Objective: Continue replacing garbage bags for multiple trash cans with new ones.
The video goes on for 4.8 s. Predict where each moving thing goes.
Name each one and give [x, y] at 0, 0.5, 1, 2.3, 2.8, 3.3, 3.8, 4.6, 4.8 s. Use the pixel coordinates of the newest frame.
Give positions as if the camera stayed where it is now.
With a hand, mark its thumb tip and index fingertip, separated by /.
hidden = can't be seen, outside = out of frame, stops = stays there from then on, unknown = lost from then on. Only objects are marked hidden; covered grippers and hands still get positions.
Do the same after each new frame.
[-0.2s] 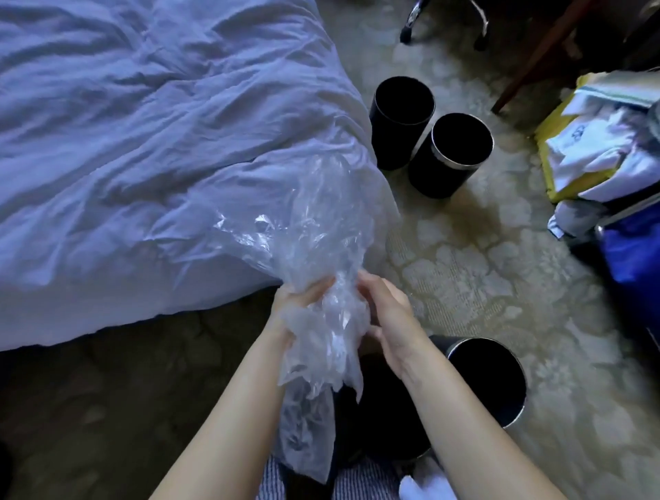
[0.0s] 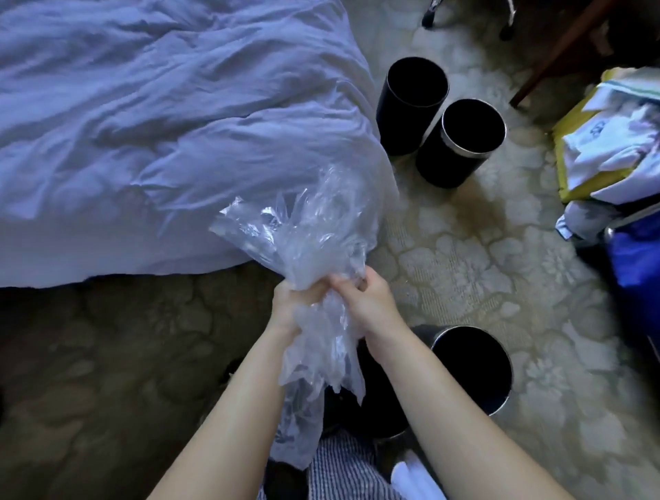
clear plastic garbage bag: [328, 263] [302, 356] [306, 421] [328, 348] [339, 382] outside outside outside outside
clear plastic garbage bag: [263, 237] [235, 341] [216, 392] [249, 351] [266, 383] [278, 457] stops
left hand: [327, 283]/[328, 281] [289, 347]/[283, 339] [284, 410]/[268, 399] [266, 348]/[257, 347] [284, 375]/[275, 365] outside outside outside outside
right hand: [329, 275]/[332, 268] [342, 354]/[335, 349] [326, 415]/[314, 399] [345, 358]/[352, 340] [356, 397]/[367, 372] outside/[401, 495] outside outside outside

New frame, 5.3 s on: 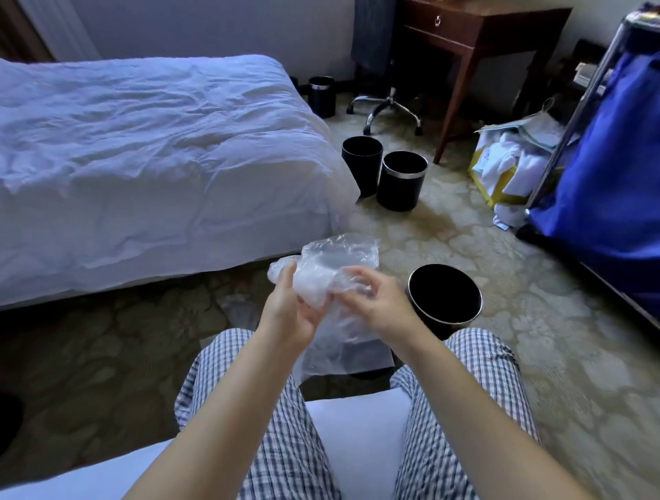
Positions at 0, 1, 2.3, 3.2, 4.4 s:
clear plastic garbage bag: [332, 299] [351, 313] [355, 316] [371, 302] [391, 271]
left hand: [298, 260]/[321, 269] [353, 268]/[358, 296] [268, 274]/[275, 282] [296, 241]/[293, 261] [381, 237]/[373, 261]
right hand: [331, 293]/[333, 273] [349, 284]/[348, 293] [461, 291]/[456, 295] [437, 250]/[437, 249] [417, 225]/[407, 235]

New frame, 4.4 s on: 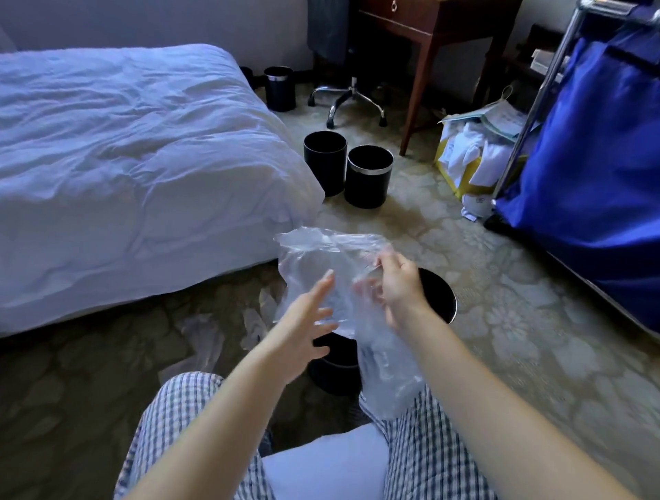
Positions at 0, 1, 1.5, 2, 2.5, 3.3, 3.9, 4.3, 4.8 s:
clear plastic garbage bag: [356, 304] [346, 285] [341, 302] [341, 331] [339, 338] [340, 324] [340, 332] [333, 341] [339, 320]
left hand: [339, 271]/[336, 291] [290, 273]/[296, 282] [326, 293]/[331, 305] [334, 332]/[333, 341] [325, 324]/[328, 326] [277, 329]/[271, 334] [318, 301]/[312, 299] [323, 309]/[320, 316] [313, 280]/[311, 285]
right hand: [382, 247]/[372, 262] [418, 291]/[415, 285] [347, 300]/[348, 294] [333, 350]/[334, 362] [339, 320]/[334, 312] [410, 322]/[403, 313] [374, 306]/[375, 299] [355, 338]/[354, 345] [368, 296]/[373, 288]

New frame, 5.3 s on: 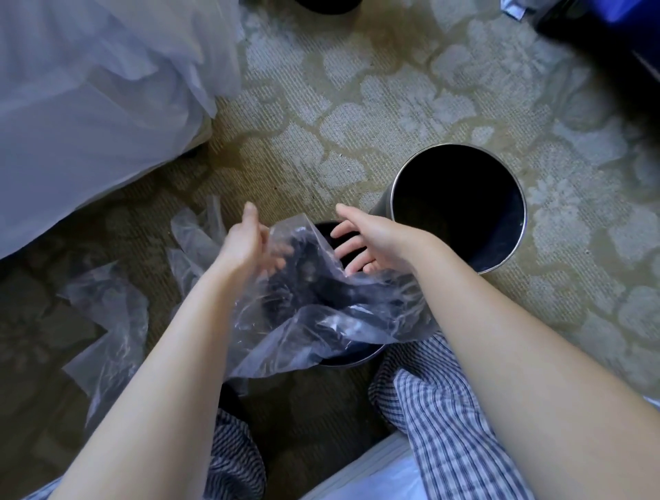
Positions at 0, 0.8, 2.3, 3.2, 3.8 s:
clear plastic garbage bag: [320, 304] [320, 302] [329, 292] [336, 293] [337, 290]
left hand: [253, 205]/[276, 240] [276, 239]/[281, 222] [260, 315]/[239, 303] [272, 342]/[277, 331] [249, 304]/[273, 306]
right hand: [331, 212]/[330, 241] [326, 233]/[330, 240] [326, 307]/[319, 275] [398, 357]/[375, 366] [397, 313]/[374, 323]

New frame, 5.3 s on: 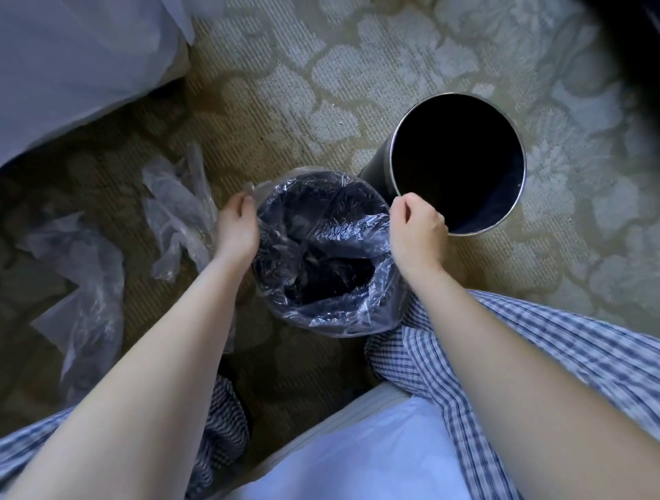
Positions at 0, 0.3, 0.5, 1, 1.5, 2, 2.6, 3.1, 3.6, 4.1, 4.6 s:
black trash can sleeve with silver rim: [454, 164] [454, 164] [454, 164] [454, 164] [454, 164] [454, 164] [449, 172] [502, 157] outside [422, 309] [362, 239]
left hand: [245, 195]/[246, 190] [275, 177]/[286, 193] [272, 172]/[276, 204] [273, 173]/[271, 210] [272, 173]/[272, 209] [297, 170]/[288, 159] [410, 172]/[387, 178] [441, 166]/[431, 144] unknown
right hand: [404, 197]/[395, 216] [305, 234]/[300, 214] [289, 235]/[297, 214] [308, 239]/[310, 234] [272, 255]/[273, 267] [347, 202]/[340, 213] [506, 190]/[520, 190] [586, 185]/[592, 210] outside [645, 334]/outside [537, 262]/[579, 330]

